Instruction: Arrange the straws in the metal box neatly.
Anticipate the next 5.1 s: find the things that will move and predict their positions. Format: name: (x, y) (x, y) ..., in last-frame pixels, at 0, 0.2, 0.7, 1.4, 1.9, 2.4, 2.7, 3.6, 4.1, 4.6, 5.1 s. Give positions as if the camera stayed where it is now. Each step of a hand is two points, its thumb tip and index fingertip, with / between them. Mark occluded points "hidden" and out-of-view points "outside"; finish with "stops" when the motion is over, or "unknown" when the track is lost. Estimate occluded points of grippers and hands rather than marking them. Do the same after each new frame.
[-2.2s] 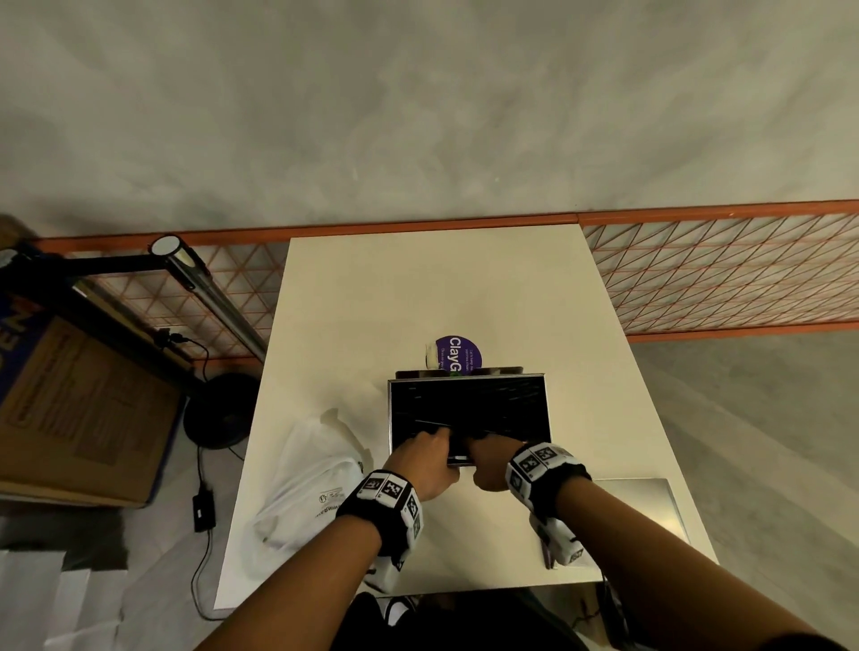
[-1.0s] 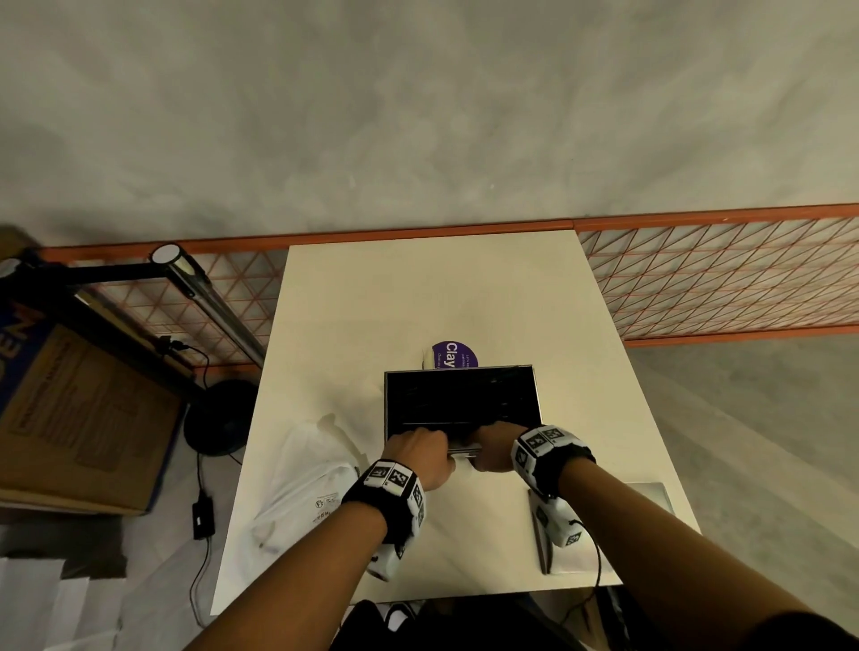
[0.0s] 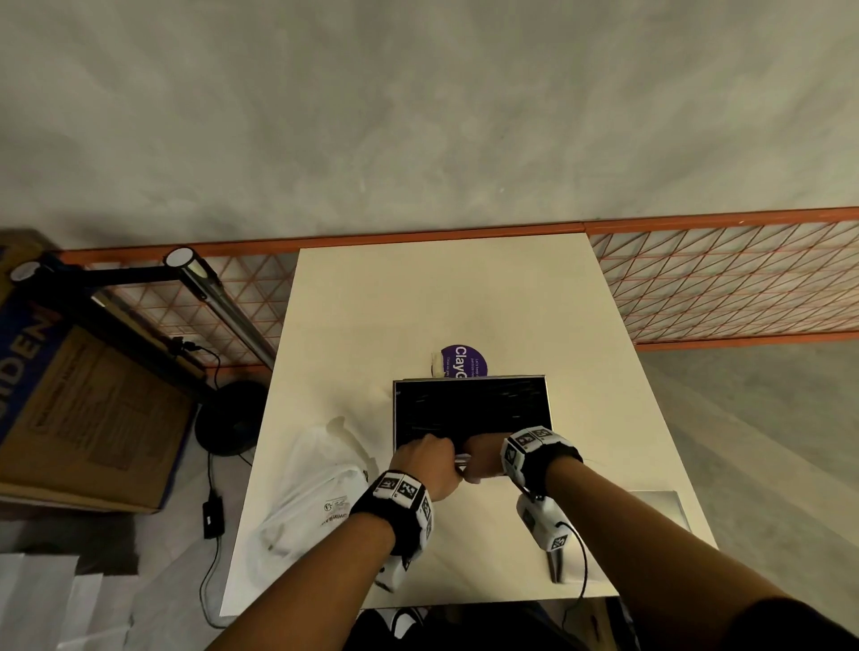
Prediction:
bunch of black straws: (471, 412) (471, 412) (472, 413) (470, 393) (469, 398) (481, 401) (479, 407) (474, 413) (472, 422) stops
left hand: (460, 465)/(445, 461) (461, 465)/(445, 463) (456, 465)/(443, 463) (453, 444)/(446, 430) (450, 445)/(439, 440) (481, 455)/(473, 397) (479, 464)/(470, 397) (480, 473)/(468, 419) (483, 478)/(459, 407) (481, 469)/(462, 419) (483, 473)/(465, 421)
right hand: (473, 481)/(471, 472) (473, 473)/(467, 465) (490, 472)/(478, 466) (466, 434)/(458, 419) (463, 445)/(471, 398) (480, 459)/(480, 421) (482, 479)/(481, 433) (461, 449)/(473, 428) (479, 429)/(480, 425) (461, 415)/(457, 391) (460, 415)/(457, 402)

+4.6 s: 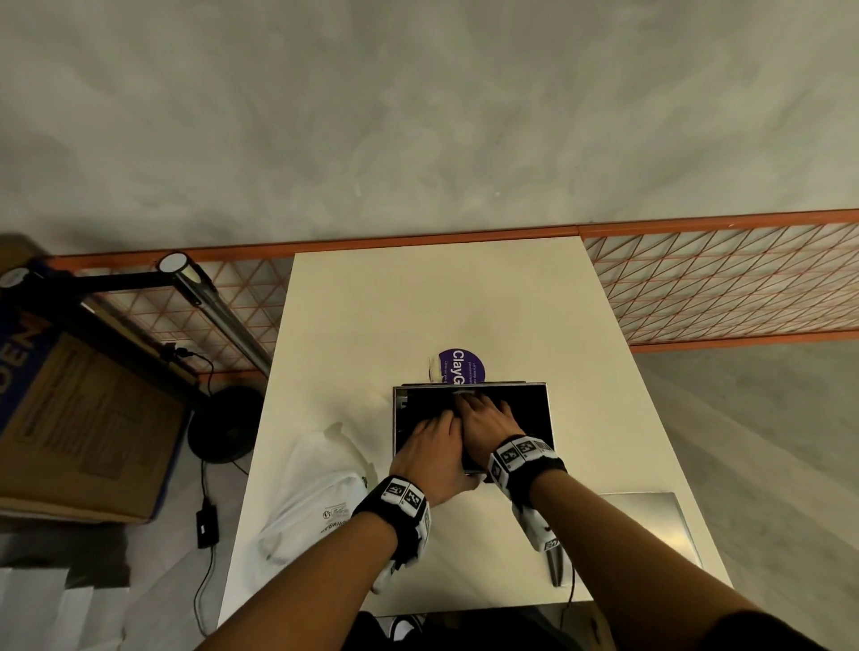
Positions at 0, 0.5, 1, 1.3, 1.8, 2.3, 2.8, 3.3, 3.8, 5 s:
left hand: (482, 474)/(462, 423) (484, 478)/(465, 425) (486, 487)/(463, 436) (486, 488)/(463, 439) (486, 484)/(459, 411) (486, 473)/(458, 425) (489, 478)/(461, 410) (479, 467)/(473, 418) (471, 472)/(465, 454) (458, 476)/(458, 440)
right hand: (460, 419)/(456, 396) (460, 420)/(456, 406) (457, 423)/(455, 399) (456, 427)/(451, 400) (463, 428)/(461, 409) (461, 432)/(470, 429) (463, 430)/(472, 415) (480, 478)/(490, 456) (493, 486)/(485, 460) (487, 485)/(463, 449)

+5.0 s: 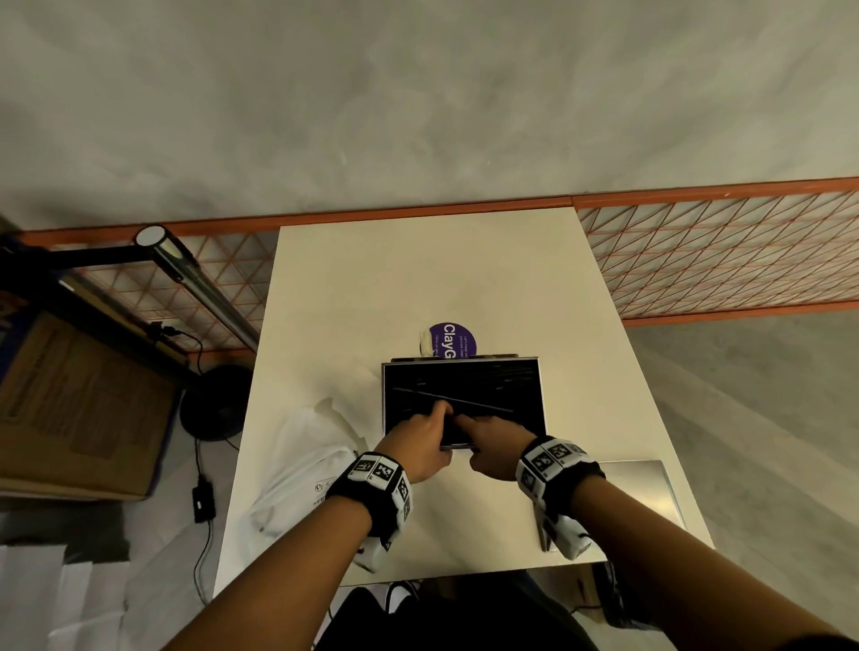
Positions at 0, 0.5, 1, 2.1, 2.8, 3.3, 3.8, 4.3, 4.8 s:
bunch of black straws: (463, 397) (462, 399) (463, 399) (462, 398) (461, 387) (460, 370) stops
left hand: (449, 447)/(449, 412) (444, 449)/(438, 436) (446, 451)/(439, 432) (444, 453)/(438, 443) (447, 436)/(435, 430) (473, 425)/(461, 383) (459, 430)/(457, 384) (452, 428)/(444, 403) (464, 432)/(453, 385)
right hand: (477, 456)/(454, 421) (473, 455)/(457, 431) (468, 465)/(468, 457) (473, 459)/(475, 451) (474, 441)/(460, 429) (475, 387)/(465, 379) (470, 405)/(469, 396) (460, 425)/(462, 400) (461, 398)/(463, 389)

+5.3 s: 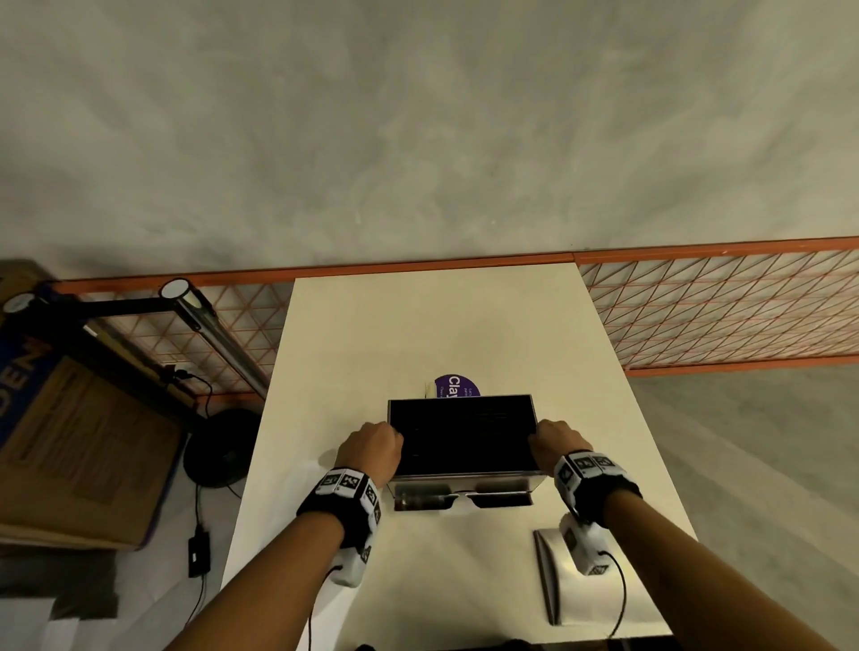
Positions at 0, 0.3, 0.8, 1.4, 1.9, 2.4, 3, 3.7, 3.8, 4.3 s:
rectangular metal box: (463, 447) (463, 424) (443, 426) (459, 441) (458, 440) (458, 439) (461, 430) stops
bunch of black straws: (463, 436) (462, 430) (442, 425) (458, 440) (456, 436) (456, 435) (452, 416) (449, 417) stops
left hand: (392, 431)/(382, 446) (381, 427)/(376, 426) (369, 450)/(370, 452) (381, 450)/(383, 441) (384, 446)/(380, 431) (379, 445)/(380, 432) (383, 422)/(383, 421) stops
right hand: (537, 436)/(541, 443) (549, 425)/(547, 426) (524, 399)/(523, 399) (512, 430)/(516, 432) (494, 420)/(511, 414) (491, 418)/(511, 408) (452, 434)/(453, 418) (460, 416)/(446, 409) (454, 419)/(443, 412) (450, 421)/(439, 417)

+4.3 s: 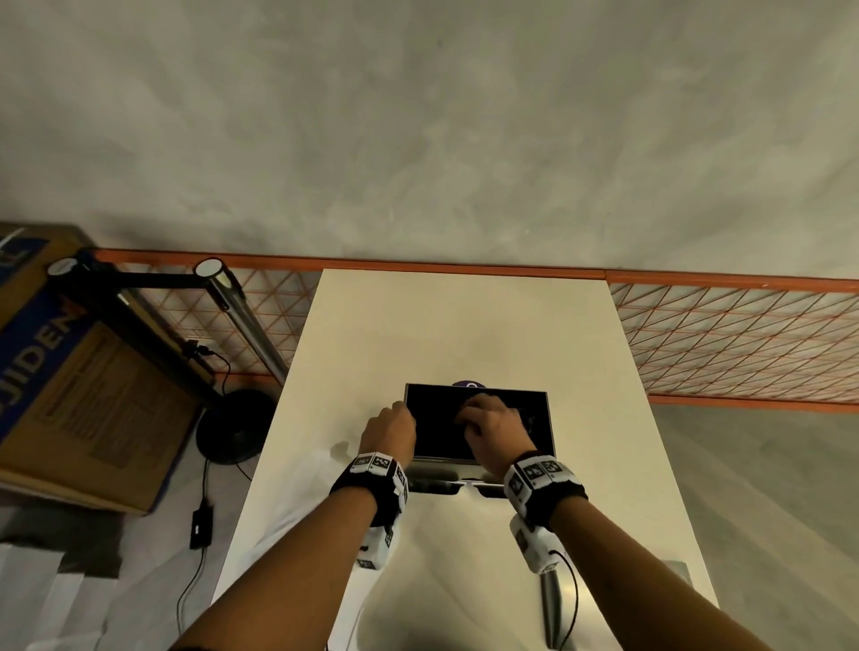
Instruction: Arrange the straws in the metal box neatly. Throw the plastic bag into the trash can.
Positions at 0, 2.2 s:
white plastic bag: (289, 509) (266, 587)
right hand: (468, 429)/(456, 423) (288, 555)/(283, 539)

